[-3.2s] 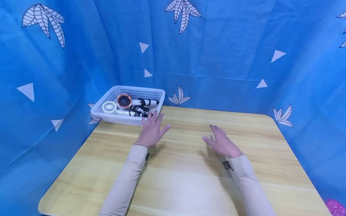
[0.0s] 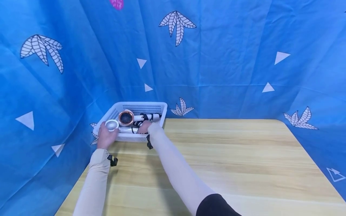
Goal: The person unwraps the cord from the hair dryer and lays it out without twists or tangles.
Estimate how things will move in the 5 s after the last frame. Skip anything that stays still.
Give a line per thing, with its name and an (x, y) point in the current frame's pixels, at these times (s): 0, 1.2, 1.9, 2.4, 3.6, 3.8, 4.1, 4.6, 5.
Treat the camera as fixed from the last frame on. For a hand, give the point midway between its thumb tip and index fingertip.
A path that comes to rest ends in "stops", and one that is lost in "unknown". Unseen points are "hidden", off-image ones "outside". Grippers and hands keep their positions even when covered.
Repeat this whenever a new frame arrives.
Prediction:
white hair dryer with black cord: (123, 130) (122, 131) (120, 128) (118, 116) (162, 118) (170, 121) (179, 126) (185, 132) (185, 133)
left hand: (106, 125) (106, 125) (99, 121) (95, 114) (143, 115) (152, 118) (164, 125) (169, 128) (172, 131)

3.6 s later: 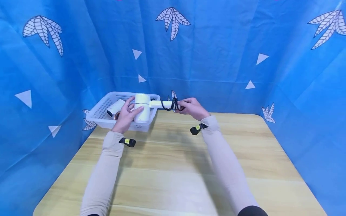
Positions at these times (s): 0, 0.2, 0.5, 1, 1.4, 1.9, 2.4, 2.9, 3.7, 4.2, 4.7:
white hair dryer with black cord: (153, 104) (160, 108) (168, 113) (174, 119) (173, 121) (172, 120) (173, 119) (174, 121) (176, 123) stops
left hand: (136, 101) (144, 105) (154, 111) (160, 115) (161, 119) (160, 118) (160, 118) (162, 119) (164, 122) stops
right hand: (174, 104) (181, 107) (188, 112) (194, 118) (193, 121) (200, 116) (195, 126) (198, 126) (201, 124) (203, 122) (202, 119)

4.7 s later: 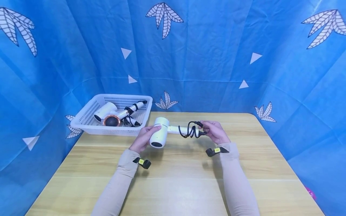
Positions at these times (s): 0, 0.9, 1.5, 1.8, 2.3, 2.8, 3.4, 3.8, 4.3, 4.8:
right hand: (198, 123) (197, 121) (196, 122) (195, 124) (194, 129) (196, 132) (195, 134) (196, 136) (198, 134) (202, 131)

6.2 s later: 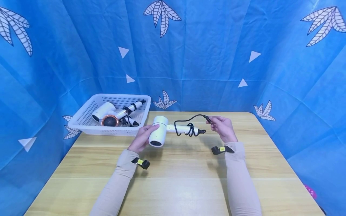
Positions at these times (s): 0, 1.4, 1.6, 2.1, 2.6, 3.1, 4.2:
right hand: (207, 118) (207, 113) (207, 114) (205, 118) (203, 122) (201, 127) (208, 131)

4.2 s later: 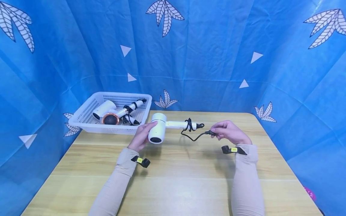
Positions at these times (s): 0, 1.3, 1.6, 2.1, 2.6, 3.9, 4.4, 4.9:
right hand: (209, 132) (219, 120) (221, 115) (222, 109) (229, 102) (223, 116) (222, 119) (226, 119)

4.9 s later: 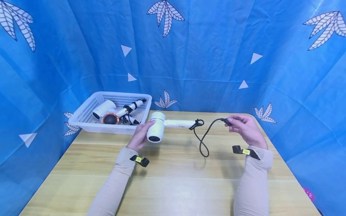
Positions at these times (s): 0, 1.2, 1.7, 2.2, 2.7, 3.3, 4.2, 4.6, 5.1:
right hand: (226, 120) (231, 117) (235, 110) (240, 105) (243, 106) (230, 114) (225, 118) (225, 116) (230, 110)

